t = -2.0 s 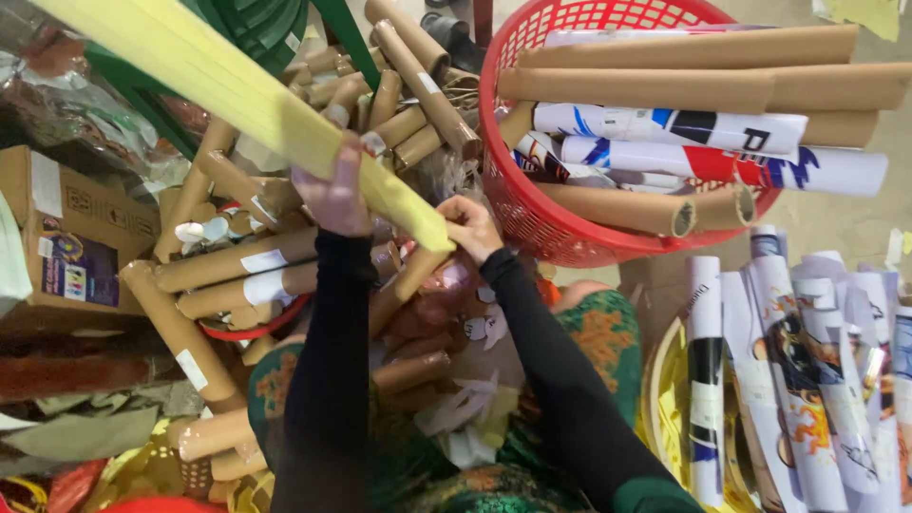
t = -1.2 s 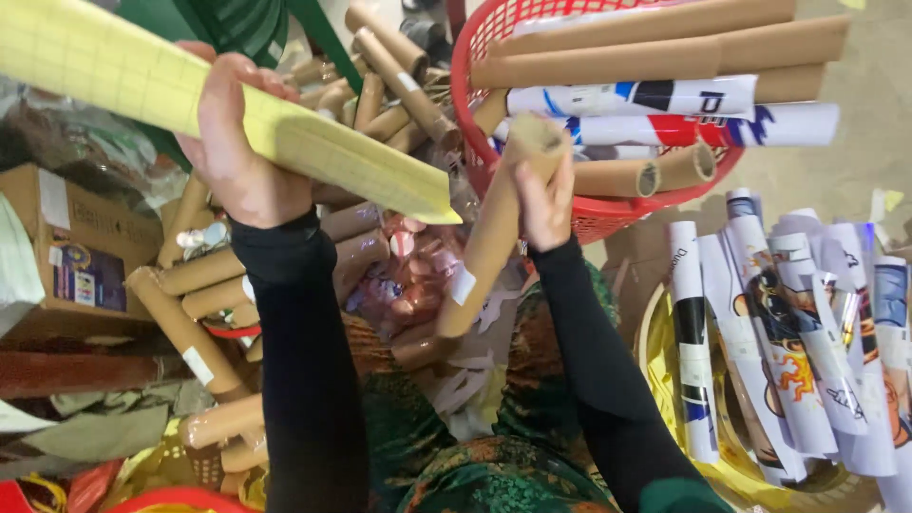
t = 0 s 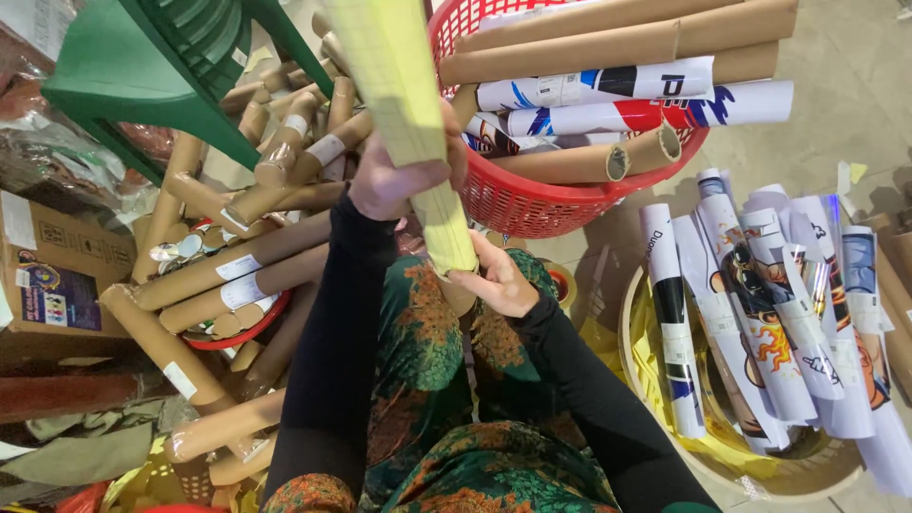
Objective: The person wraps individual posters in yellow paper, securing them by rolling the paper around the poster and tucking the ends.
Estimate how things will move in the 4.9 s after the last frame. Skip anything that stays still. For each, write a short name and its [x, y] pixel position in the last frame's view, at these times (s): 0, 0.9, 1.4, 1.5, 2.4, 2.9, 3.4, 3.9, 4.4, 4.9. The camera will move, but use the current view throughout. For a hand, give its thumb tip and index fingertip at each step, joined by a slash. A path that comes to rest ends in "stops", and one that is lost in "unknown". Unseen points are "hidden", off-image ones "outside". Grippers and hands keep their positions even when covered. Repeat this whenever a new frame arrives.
poster roll wrapped in yellow paper: [403, 107] [457, 206] [454, 232] [455, 232] [448, 251] [450, 182] hidden hidden hidden hidden
short cardboard tube with white label: [460, 295] [461, 299] [461, 286] [461, 288] [455, 282] [457, 233] [400, 160] [418, 183] stops
rolled white and black poster with name lettering: [671, 321] [671, 321] [671, 321] [671, 321] [671, 321] [671, 321] [671, 321] [663, 290] [656, 304] [640, 330]
yellow wrapping paper sheet: hidden hidden hidden hidden hidden hidden hidden [629, 395] [629, 395] [650, 390]
left hand: [446, 164]/[450, 125] [474, 256]/[466, 201] [468, 261]/[439, 214] [465, 266]/[423, 213] [458, 278]/[447, 246] [475, 246]/[427, 189] [447, 180]/[409, 157] [616, 303]/[618, 297] [656, 317]/[642, 306] [647, 314]/[644, 321]
right hand: [453, 277]/[445, 230] [459, 297]/[459, 240] [478, 253]/[485, 182] [478, 251]/[483, 197] [457, 267]/[459, 250] [464, 191]/[465, 181] [503, 193]/[508, 160] [648, 316]/[684, 295] [664, 323]/[657, 308] [652, 325]/[656, 325]

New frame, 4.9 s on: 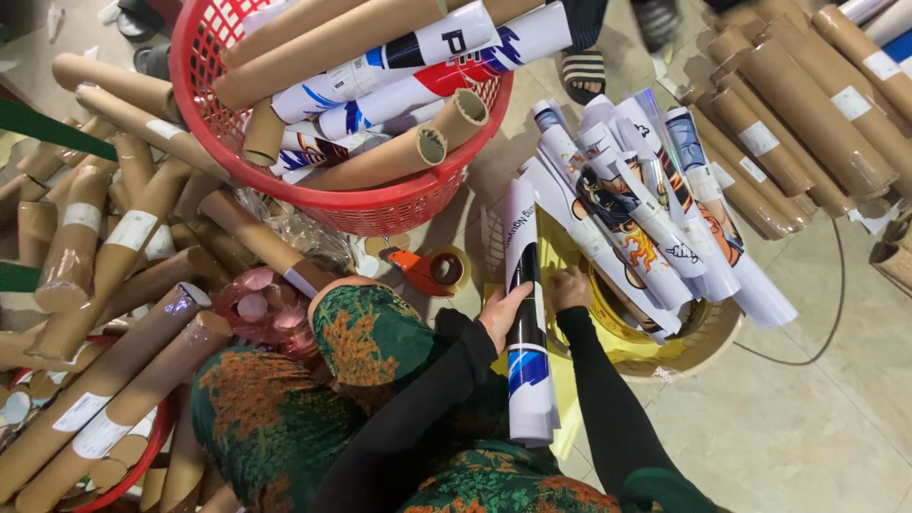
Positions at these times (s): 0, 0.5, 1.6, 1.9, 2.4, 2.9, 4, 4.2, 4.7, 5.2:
rolled white and black poster with name lettering: [526, 306] [496, 268] [257, 268] [228, 270] [123, 288] [270, 282] [254, 247] [259, 168] [235, 111] [261, 127]
long brown cardboard tube: [373, 164] [373, 164] [372, 182] [408, 158] [479, 97] [376, 240] [407, 258] [421, 194] [327, 138] [235, 151]
rolled white poster with blue and black graphics: [385, 63] [385, 63] [385, 63] [385, 63] [385, 63] [385, 63] [385, 63] [385, 63] [385, 63] [405, 81]
yellow wrapping paper sheet: [560, 349] [547, 350] [459, 296] stops
left hand: [529, 285]/[532, 289] [499, 270]/[500, 257] [292, 266]/[295, 255] [268, 271]/[279, 252] [189, 271]/[204, 227] [293, 290]/[305, 255] [274, 222]/[288, 220] [268, 135]/[285, 142] [319, 146]/[332, 132] [190, 146]/[265, 151]
right hand: [550, 278]/[553, 276] [557, 268]/[557, 264] [409, 193]/[425, 170] [443, 149]/[452, 151] [663, 46]/[658, 22] [378, 16]/[369, 35] [382, 225]/[391, 178] [404, 141]/[405, 112] [359, 56]/[362, 36] [456, 84]/[465, 33]

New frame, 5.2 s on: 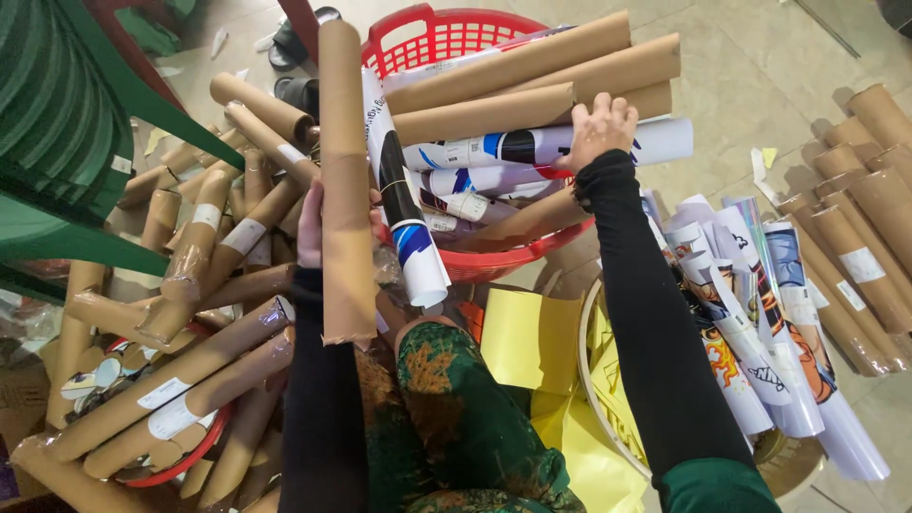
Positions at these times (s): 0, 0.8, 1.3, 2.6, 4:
long brown cardboard tube: [343, 182] [379, 212] [358, 256] [387, 391] [382, 415]
rolled white poster with blue and black graphics: [513, 147] [542, 164] [414, 230] [457, 339] [361, 314]
left hand: [314, 178]/[376, 193] [377, 218]/[406, 207] [350, 269]/[392, 246] [421, 362]/[370, 315] [383, 314]/[358, 268]
right hand: [559, 157]/[581, 113] [569, 268]/[579, 225] [460, 335]/[446, 306] [483, 268]/[444, 270] [383, 256]/[386, 236]

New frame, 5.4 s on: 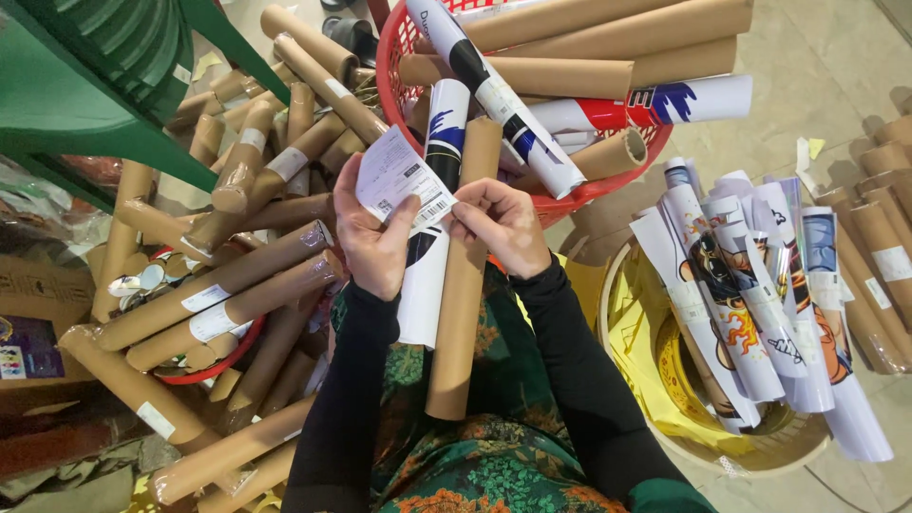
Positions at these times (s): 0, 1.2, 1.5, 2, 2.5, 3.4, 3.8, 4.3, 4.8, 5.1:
long brown cardboard tube: [463, 271] [463, 271] [463, 271] [463, 271] [463, 271] [474, 267] [497, 279] [465, 280] [452, 299] [452, 299]
rolled white poster with blue and black graphics: [432, 228] [432, 228] [432, 228] [432, 228] [432, 228] [432, 228] [432, 228] [431, 189] [512, 245] [521, 281]
white barcode shipping label: [403, 182] [445, 229] [446, 235] [531, 219] [487, 243] [493, 250] [490, 260] hidden hidden hidden
left hand: [413, 202]/[361, 157] [454, 228]/[455, 213] [447, 226]/[446, 220] [382, 228]/[388, 227] [521, 322]/[519, 282] [484, 287]/[470, 233] [490, 285]/[487, 274] [415, 196]/[426, 183] [464, 231]/[472, 219] [489, 265]/[491, 258]
right hand: [460, 207]/[454, 206] [470, 222]/[471, 219] [471, 230]/[476, 225] [574, 223]/[577, 221] [540, 234]/[516, 225] [499, 253]/[503, 236] [494, 245]/[497, 209] [473, 234]/[505, 194] [531, 185]/[536, 181] [623, 161]/[629, 165]

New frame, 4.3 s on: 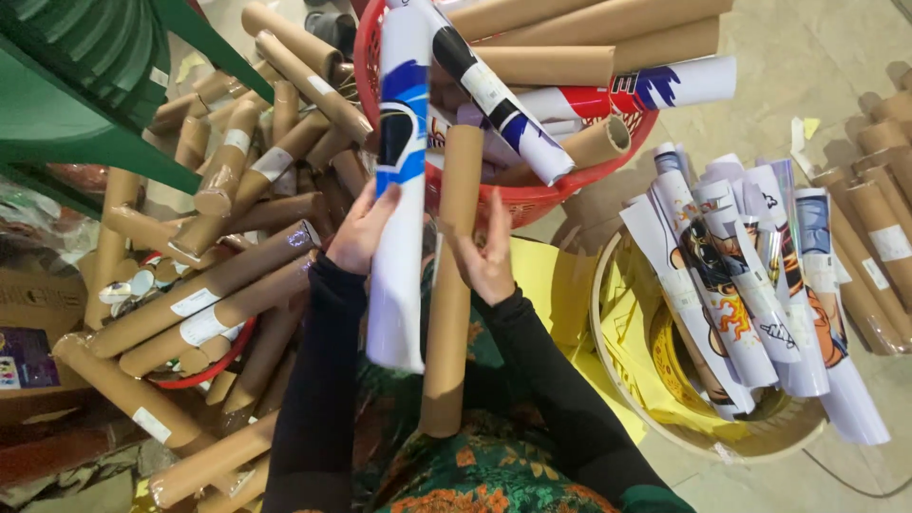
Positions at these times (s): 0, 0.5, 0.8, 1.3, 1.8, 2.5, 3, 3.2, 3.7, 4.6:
long brown cardboard tube: [452, 281] [434, 304] stops
rolled white poster with blue and black graphics: [399, 192] [463, 249] [483, 284] [473, 211] [432, 166] [437, 232] [400, 208] [411, 242] [299, 106] [335, 135]
left hand: [401, 197]/[412, 184] [450, 231]/[458, 219] [476, 265]/[479, 258] [476, 205]/[478, 190] [434, 172]/[458, 137] [386, 262]/[427, 189] [405, 206]/[412, 176] [408, 261]/[424, 211] [251, 33]/[290, 48] [338, 92]/[359, 101]
right hand: [461, 234]/[492, 193] [515, 184]/[520, 180] [608, 157]/[613, 161] [560, 241]/[559, 212] [487, 277]/[479, 214] [597, 259]/[571, 235] [572, 299]/[542, 292] [570, 290]/[547, 268] [545, 271]/[507, 252] [465, 316]/[465, 273]

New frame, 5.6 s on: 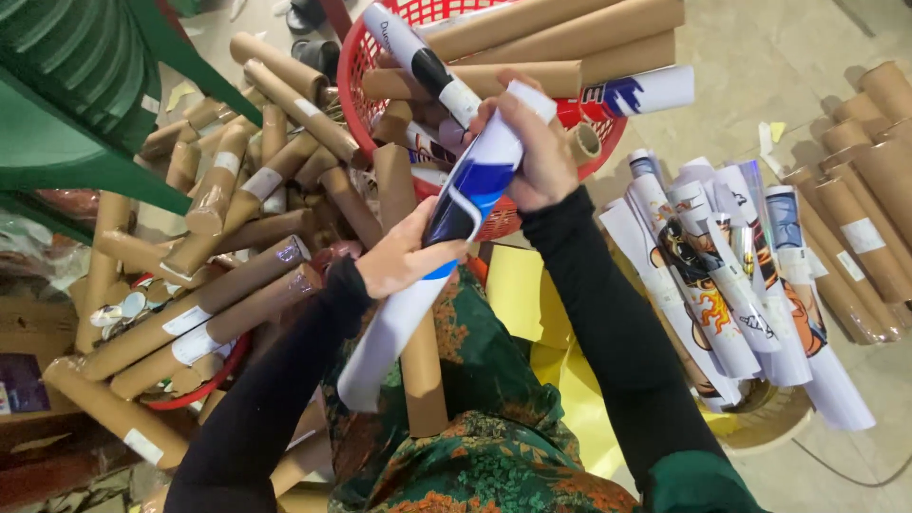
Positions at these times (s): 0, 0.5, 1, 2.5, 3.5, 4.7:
rolled white poster with blue and black graphics: [445, 239] [314, 143] [333, 168] [362, 172] [353, 189] [499, 322]
yellow wrapping paper sheet: [524, 299] [524, 299] [524, 299] [487, 226] [704, 262] [318, 326]
left hand: [464, 259]/[471, 227] [243, 97]/[319, 108] [272, 130]/[333, 140] [349, 122]/[379, 141] [327, 154]/[366, 163] [491, 353]/[494, 290]
right hand: [504, 111]/[500, 71] [504, 260]/[477, 266] [405, 323]/[413, 267] [543, 228]/[535, 208] [871, 167]/[846, 151] [366, 230]/[354, 229]

